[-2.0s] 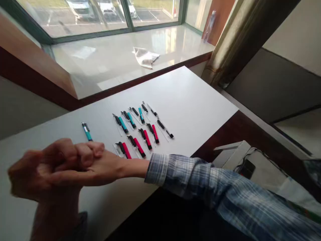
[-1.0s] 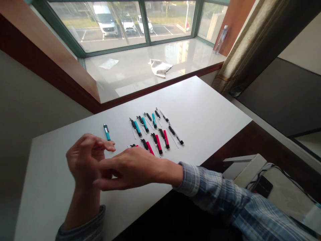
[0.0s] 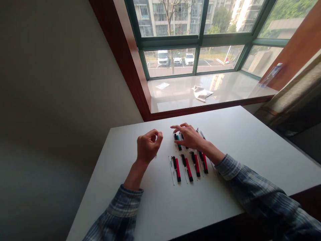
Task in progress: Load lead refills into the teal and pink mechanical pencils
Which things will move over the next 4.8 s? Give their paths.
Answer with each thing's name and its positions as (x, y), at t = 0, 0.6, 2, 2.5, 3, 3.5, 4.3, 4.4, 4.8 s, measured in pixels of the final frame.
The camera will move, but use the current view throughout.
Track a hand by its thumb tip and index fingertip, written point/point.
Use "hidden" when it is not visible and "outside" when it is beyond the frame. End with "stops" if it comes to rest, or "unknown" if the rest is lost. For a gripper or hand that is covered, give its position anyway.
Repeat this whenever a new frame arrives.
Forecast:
black pencil grip section: (176, 137) (168, 132) (169, 140) (169, 141) (175, 144) (177, 143) (167, 141) (168, 141) (161, 130)
left hand: (162, 133)/(159, 143) (169, 135)/(166, 129) (170, 142)/(171, 140) (171, 143)/(172, 140) (181, 149)/(179, 145) (184, 149)/(182, 143) (171, 144)/(171, 142) (171, 144)/(170, 141) (162, 129)/(164, 128)
right hand: (176, 141)/(170, 127) (166, 142)/(161, 130) (176, 141)/(173, 137) (176, 141)/(174, 138) (183, 141)/(187, 150) (187, 143)/(188, 153) (173, 140)/(176, 143) (172, 139)/(176, 145) (175, 146)/(171, 131)

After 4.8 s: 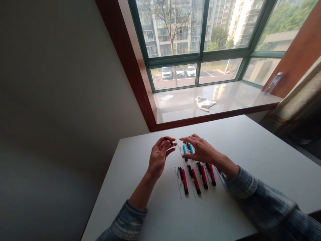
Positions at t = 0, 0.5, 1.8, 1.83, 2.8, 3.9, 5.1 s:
black pencil grip section: (169, 141) (164, 142) (168, 158) (168, 158) (160, 143) (162, 145) (175, 142)
teal pencil barrel: (185, 152) (185, 152) (171, 148) (171, 148) (159, 150) (158, 154) (193, 153)
thin refill: (180, 149) (180, 149) (180, 149) (180, 149) (178, 150) (167, 127) (174, 136)
left hand: (171, 140)/(172, 140) (170, 146)/(169, 142) (175, 151)/(174, 146) (176, 151)/(174, 147) (165, 146)/(164, 143) (167, 150)/(166, 144) (180, 147)/(176, 141)
right hand: (183, 157)/(179, 142) (184, 162)/(177, 141) (182, 151)/(181, 149) (182, 149)/(181, 147) (178, 155)/(182, 156) (162, 138)/(165, 136) (187, 146)/(184, 148)

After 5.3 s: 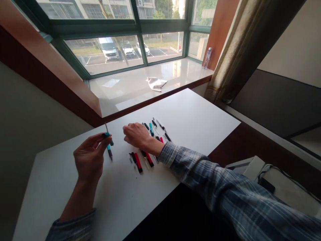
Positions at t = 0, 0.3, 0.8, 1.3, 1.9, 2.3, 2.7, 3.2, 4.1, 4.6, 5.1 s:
black pencil grip section: (104, 136) (105, 135) (103, 135) (109, 145) (109, 145) (108, 145) (108, 145) (111, 145) (120, 115) (125, 125) (124, 127)
teal pencil barrel: (109, 139) (109, 138) (107, 140) (99, 153) (98, 154) (97, 155) (98, 155) (97, 156) (109, 145) (98, 149) (99, 149)
thin refill: (107, 129) (107, 128) (107, 126) (120, 135) (120, 134) (119, 134) (119, 134) (118, 138) (118, 135) (114, 136) (115, 136)
left hand: (113, 139)/(105, 133) (114, 138)/(104, 132) (112, 137)/(102, 132) (112, 146)/(111, 142) (112, 146)/(111, 142) (113, 147)/(112, 143) (112, 147)/(112, 143) (115, 146)/(115, 143) (113, 146)/(112, 142) (104, 146)/(105, 142) (105, 147)/(106, 143)
right hand: (127, 134)/(127, 135) (121, 129)/(122, 129) (119, 129)/(118, 130) (125, 125)/(125, 119) (121, 129)/(122, 123) (120, 129)/(122, 124) (120, 127)/(123, 123) (115, 138)/(116, 133) (124, 116)/(123, 113) (125, 127)/(119, 124) (124, 131)/(121, 128)

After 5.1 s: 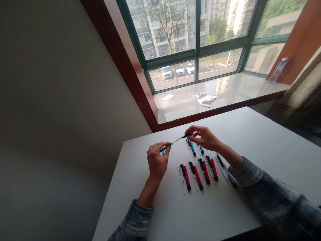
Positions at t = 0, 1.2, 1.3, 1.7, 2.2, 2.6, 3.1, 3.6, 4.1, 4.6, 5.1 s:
black pencil grip section: (188, 135) (180, 143) stops
left hand: (170, 147)/(171, 144) (175, 148)/(175, 146) stops
right hand: (188, 138)/(184, 135) (182, 142)/(183, 144) (182, 142)/(182, 143) (183, 143)/(183, 143) (182, 144)/(183, 144) (182, 145)/(183, 145) (182, 146)/(183, 144) stops

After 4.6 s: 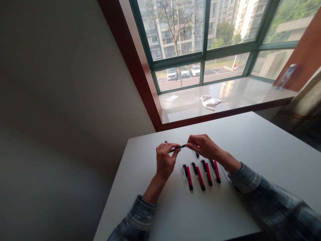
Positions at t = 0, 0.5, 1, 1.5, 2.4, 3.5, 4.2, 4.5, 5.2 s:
black pencil grip section: (184, 146) (186, 145) (185, 145) (182, 144) (182, 144) (160, 159) (162, 157) (162, 157) hidden
teal pencil barrel: (176, 149) (176, 149) (176, 149) (173, 145) (173, 144) (159, 148) (164, 148) (164, 142) (164, 142)
left hand: (180, 149)/(181, 147) (181, 149)/(181, 148) (180, 148)/(181, 147) (164, 141)/(168, 133) (167, 139)/(168, 139) (160, 141)/(158, 141) (164, 141)/(163, 142) (164, 140)/(163, 140) (172, 143)/(174, 143)
right hand: (186, 146)/(189, 146) (186, 147)/(188, 146) (186, 147)/(188, 145) (184, 146)/(187, 147) (183, 146)/(187, 147) (189, 142)/(185, 140) (194, 139)/(189, 136) (194, 145)/(188, 135) (192, 146)/(188, 139)

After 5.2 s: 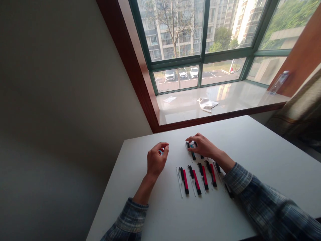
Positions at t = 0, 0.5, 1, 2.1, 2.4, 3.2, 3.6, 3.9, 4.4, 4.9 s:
black pencil grip section: (189, 145) (189, 145) (189, 145) (174, 140) (176, 144) (180, 146) (180, 147) (181, 147) (181, 147) (176, 144)
left hand: (169, 146)/(170, 146) (171, 149)/(173, 148) (173, 150)/(175, 149) (175, 142)/(175, 140) (177, 146)/(177, 144) (181, 148)/(181, 147) (182, 149)/(182, 147) (183, 149)/(182, 147) (183, 148)/(182, 146) (177, 144)/(176, 140)
right hand: (189, 149)/(185, 141) (189, 148)/(184, 141) (189, 150)/(184, 141) (184, 142)/(185, 142) (188, 138)/(186, 138) (186, 144)/(183, 143) (187, 143)/(187, 147) (186, 146)/(188, 149) (186, 145)/(188, 154) (188, 151)/(185, 141)

